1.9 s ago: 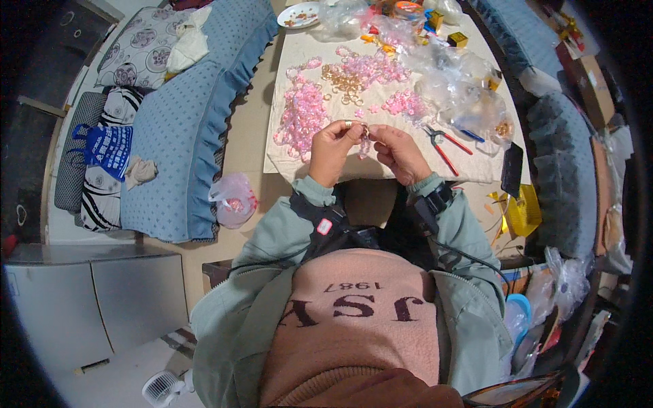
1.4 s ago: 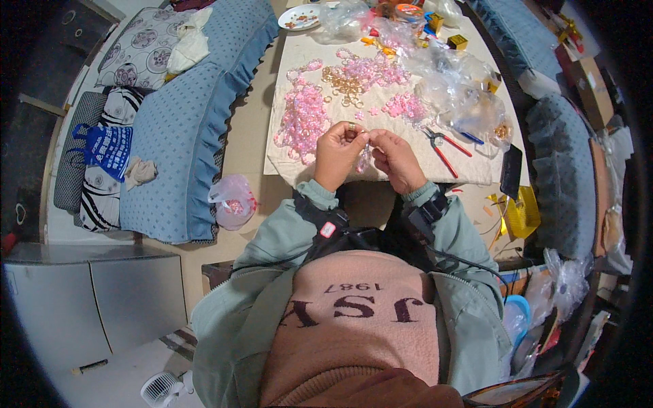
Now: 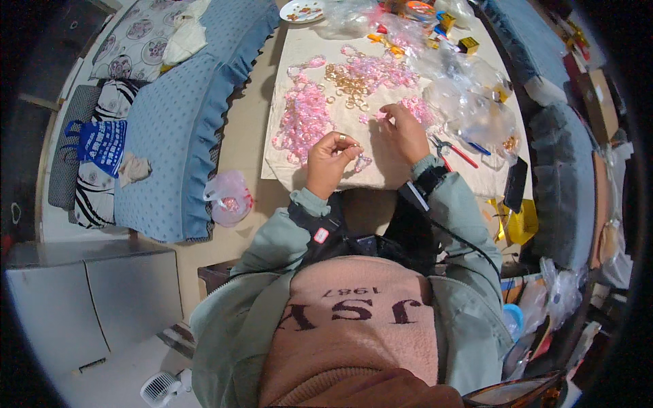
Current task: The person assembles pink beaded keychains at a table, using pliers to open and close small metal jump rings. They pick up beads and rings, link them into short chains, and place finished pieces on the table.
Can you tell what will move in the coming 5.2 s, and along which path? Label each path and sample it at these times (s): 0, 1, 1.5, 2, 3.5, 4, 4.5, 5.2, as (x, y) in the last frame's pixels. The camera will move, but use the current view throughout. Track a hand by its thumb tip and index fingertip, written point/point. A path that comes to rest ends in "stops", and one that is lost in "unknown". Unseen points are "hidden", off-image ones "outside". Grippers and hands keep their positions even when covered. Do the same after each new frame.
pink beaded loop keychain: (361, 161) (359, 162) (366, 167) (366, 170) (368, 175) (368, 174) (372, 173) (372, 195)
small pink flower charm: (381, 116) (379, 133) (381, 150) (384, 155) (387, 158) (387, 160) (377, 161) (377, 179)
left hand: (359, 149)/(354, 145) (359, 146)/(354, 142) (367, 153)/(361, 147) (369, 155)/(362, 149) (374, 157)/(368, 153) (373, 158)/(369, 154) (372, 158)/(369, 155) (374, 164)/(381, 164)
right hand: (386, 118)/(386, 112) (377, 136)/(383, 131) (383, 154)/(387, 145) (389, 159)/(392, 151) (393, 164)/(395, 156) (392, 165)/(394, 158) (383, 163)/(387, 159) (381, 173)/(388, 164)

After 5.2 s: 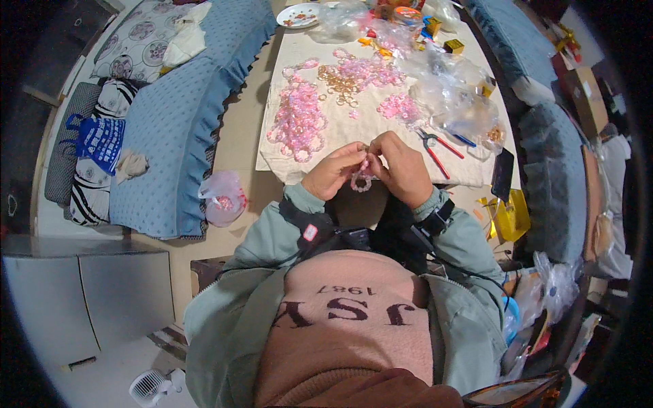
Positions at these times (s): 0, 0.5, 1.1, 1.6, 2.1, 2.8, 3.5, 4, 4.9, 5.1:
pink beaded loop keychain: (361, 181) (353, 177) (350, 172) (354, 175) (351, 179) (346, 183) (348, 183) (326, 151) (297, 103) hidden
red-handled pliers: (432, 144) (432, 144) (432, 143) (406, 151) (394, 157) (394, 162) (394, 166) (404, 144) (426, 137) (425, 136)
left hand: (362, 152)/(369, 152) (366, 151)/(371, 155) (365, 145)/(368, 151) (367, 147)/(371, 151) (366, 150)/(369, 148) (368, 154)/(371, 153) (369, 156)/(371, 155) (332, 135)/(334, 136) (307, 100)/(303, 94) (355, 90)/(351, 83)
right hand: (369, 159)/(375, 150) (377, 156)/(381, 149) (432, 161)/(446, 143) (413, 171)/(418, 142) (405, 177)/(406, 148) (409, 183)/(407, 154) (404, 187)/(406, 160) (410, 162)/(416, 139) (430, 156)/(440, 137) (429, 156)/(439, 138)

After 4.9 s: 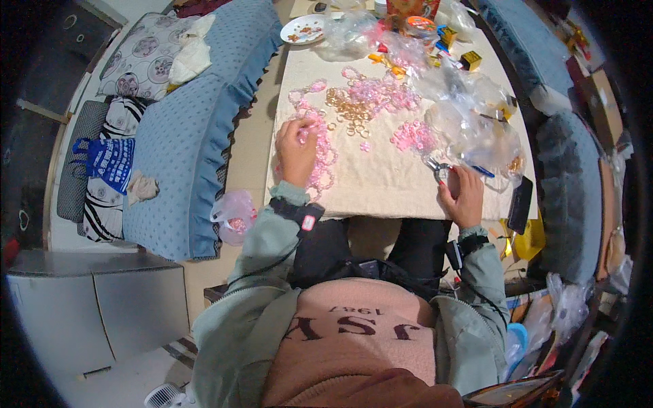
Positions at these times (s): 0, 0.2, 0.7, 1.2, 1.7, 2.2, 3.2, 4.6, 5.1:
pink beaded loop keychain: hidden hidden (375, 121) (385, 199) (375, 224) (363, 212) (359, 190) (379, 179) (383, 189)
left hand: (315, 131)/(310, 124) (366, 117)/(362, 109) (380, 114)/(382, 118) (373, 197)/(377, 196) (379, 209)/(383, 201) (368, 189)/(373, 189) (359, 171)/(363, 167) (371, 162)/(375, 146) (377, 154)/(382, 149)
right hand: (445, 187)/(457, 167) (444, 187)/(456, 168) (445, 185)/(456, 167) (401, 192)/(396, 194) (384, 207)/(384, 206) (403, 164)/(401, 160) (402, 166)/(403, 162) (384, 153)/(384, 152) (393, 149)/(390, 149)

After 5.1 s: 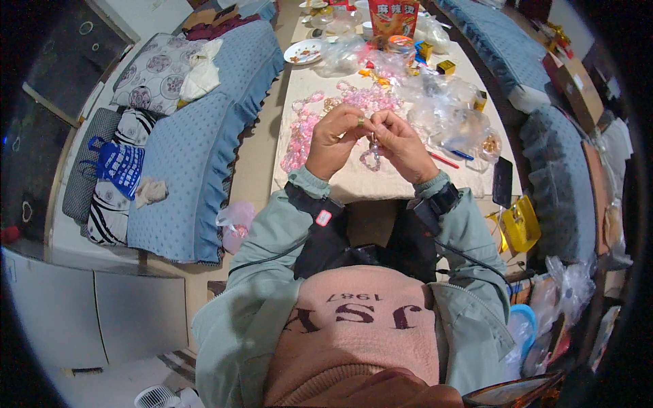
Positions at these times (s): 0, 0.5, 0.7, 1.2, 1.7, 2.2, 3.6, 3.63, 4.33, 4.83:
pink beaded loop keychain: (372, 157) (379, 146) (370, 150) (374, 144) (378, 151) (378, 146) (371, 173) (370, 172) (367, 182) (365, 182)
left hand: (365, 132)/(368, 124) (370, 130)/(368, 126) (369, 129)/(369, 125) (374, 128)/(377, 121) (378, 133)/(381, 129) (390, 149)/(386, 138) (374, 156)/(372, 152) (374, 156)/(372, 152) (373, 160)/(369, 156) (370, 161)/(367, 157)
right hand: (377, 123)/(375, 125) (389, 124)/(388, 127) (389, 131)/(389, 132) (387, 135)/(390, 131) (388, 137)/(391, 131) (389, 139)/(386, 135) (378, 155)/(378, 153) (377, 155)/(378, 154) (376, 155)/(374, 159) (376, 160)/(375, 161)

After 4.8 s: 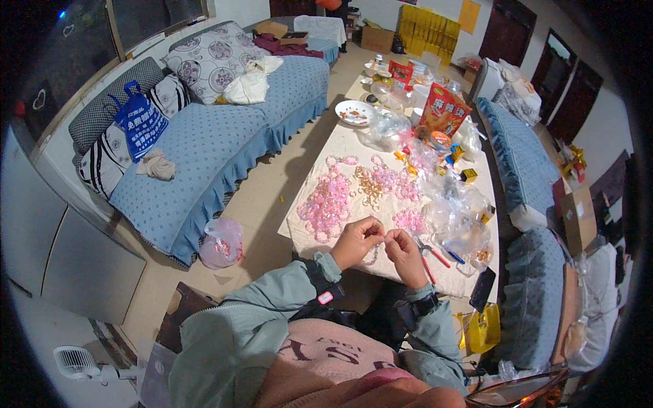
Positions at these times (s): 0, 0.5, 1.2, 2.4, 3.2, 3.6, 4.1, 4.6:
pink beaded loop keychain: (370, 255) (374, 259) (376, 250) (350, 235) (358, 236) (361, 240) (363, 244) (366, 249)
small pink flower charm: hidden hidden (373, 217) (375, 218) (374, 232) (375, 237) (376, 238) (380, 239)
left hand: (382, 238)/(380, 234) (381, 241)/(380, 237) (378, 243)/(378, 242) (359, 228)/(358, 227) (368, 231)/(368, 230) (370, 233)/(370, 233) stops
right hand: (387, 239)/(385, 240) (385, 241)/(387, 241) (379, 246)/(386, 243) (376, 221)/(376, 216) (376, 229)/(376, 230) (377, 234)/(378, 236) (379, 235)/(380, 238) (383, 235)/(383, 234)

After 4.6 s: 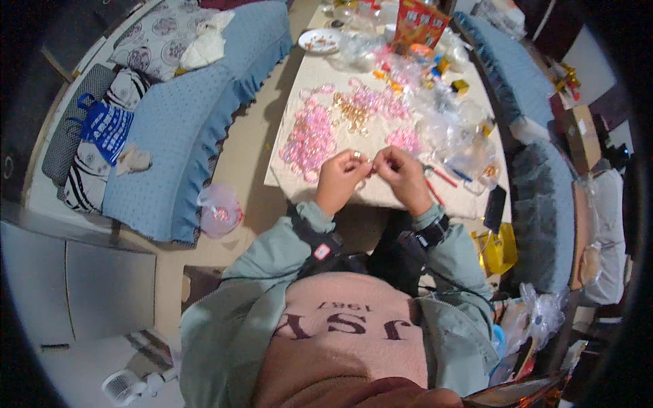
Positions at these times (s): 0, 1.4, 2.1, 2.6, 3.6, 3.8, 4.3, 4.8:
pink beaded loop keychain: (361, 181) (353, 175) (354, 177) (366, 196) (377, 202) (377, 194) (374, 191) (369, 178)
left hand: (367, 165)/(366, 163) (369, 165)/(365, 163) (368, 167)/(365, 165) (373, 172)/(378, 170) (371, 178)/(382, 180) (370, 181)/(379, 182) (368, 175)/(371, 177) (371, 172)/(373, 171)
right hand: (376, 162)/(376, 161) (383, 163)/(380, 164) (379, 169)/(383, 163) (378, 175)/(384, 164) (376, 185)/(382, 176) (374, 189)/(381, 177) (420, 182)/(430, 170) (435, 192)/(445, 174)

